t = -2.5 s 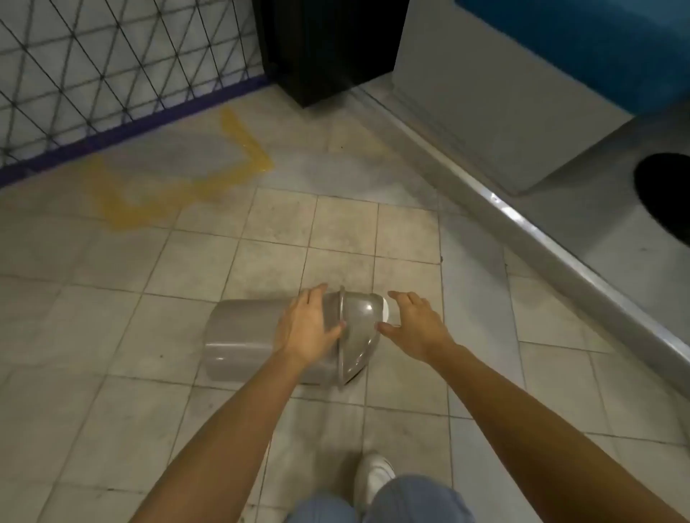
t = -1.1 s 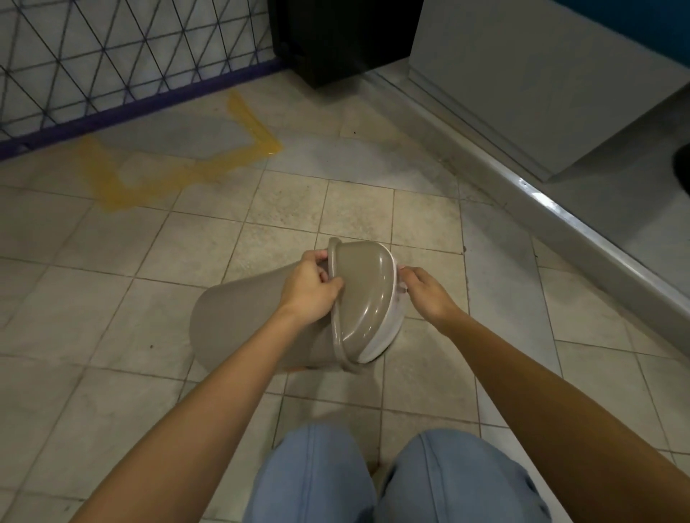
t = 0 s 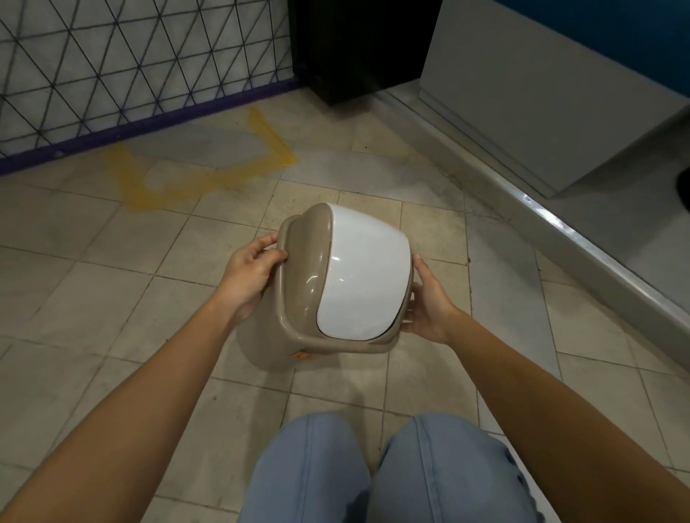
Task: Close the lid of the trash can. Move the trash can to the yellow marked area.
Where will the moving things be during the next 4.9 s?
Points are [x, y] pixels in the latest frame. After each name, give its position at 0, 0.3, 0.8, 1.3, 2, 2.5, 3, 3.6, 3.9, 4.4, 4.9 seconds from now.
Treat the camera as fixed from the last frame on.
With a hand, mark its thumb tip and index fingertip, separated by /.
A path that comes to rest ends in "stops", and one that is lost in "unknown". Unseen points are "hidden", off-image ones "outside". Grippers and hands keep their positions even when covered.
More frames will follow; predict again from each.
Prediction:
beige trash can with white swing lid: [329, 286] [334, 280] [322, 282] [319, 283] [285, 255] [264, 219] [253, 199] [232, 163] [217, 142] [205, 124] [189, 110]
left hand: [285, 252]/[288, 234] [269, 267]/[271, 251] [253, 280]/[254, 257] [266, 251]/[253, 237] [247, 253]/[214, 229] [236, 236]/[193, 214] [232, 215]/[189, 186] [216, 184]/[174, 156] [210, 168]/[156, 131] [199, 150]/[148, 114] [185, 135]/[134, 102]
right hand: [413, 255]/[387, 285] [397, 240]/[385, 262] [375, 251]/[381, 259] [351, 337]/[371, 247] [319, 299]/[334, 214] [303, 258]/[312, 182] [292, 231]/[296, 159] [270, 193]/[279, 131] [258, 172]/[250, 111] [243, 148]/[235, 95] [226, 133]/[219, 79]

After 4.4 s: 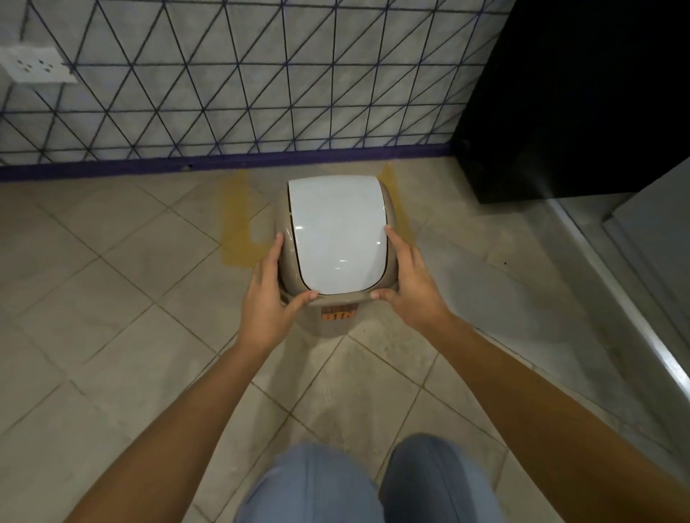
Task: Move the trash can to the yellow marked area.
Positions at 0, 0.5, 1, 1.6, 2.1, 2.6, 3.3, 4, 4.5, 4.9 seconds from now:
beige trash can with white swing lid: [337, 250] [325, 219] [324, 213] [322, 191] [318, 173] [319, 153] [319, 124] [317, 108] stops
left hand: [319, 289]/[276, 231] [309, 258]/[267, 201] [313, 260]/[269, 192] [311, 233]/[268, 173] [306, 212]/[291, 176] [302, 192]/[290, 150] [306, 161]/[280, 112] [306, 138]/[278, 112] [304, 131]/[275, 107] [304, 132]/[272, 106]
right hand: [373, 293]/[389, 226] [358, 261]/[376, 192] [348, 261]/[377, 173] [343, 235]/[374, 158] [344, 210]/[352, 166] [345, 189]/[350, 153] [340, 159]/[366, 107] [337, 136]/[358, 98] [335, 130]/[355, 94] [335, 130]/[357, 94]

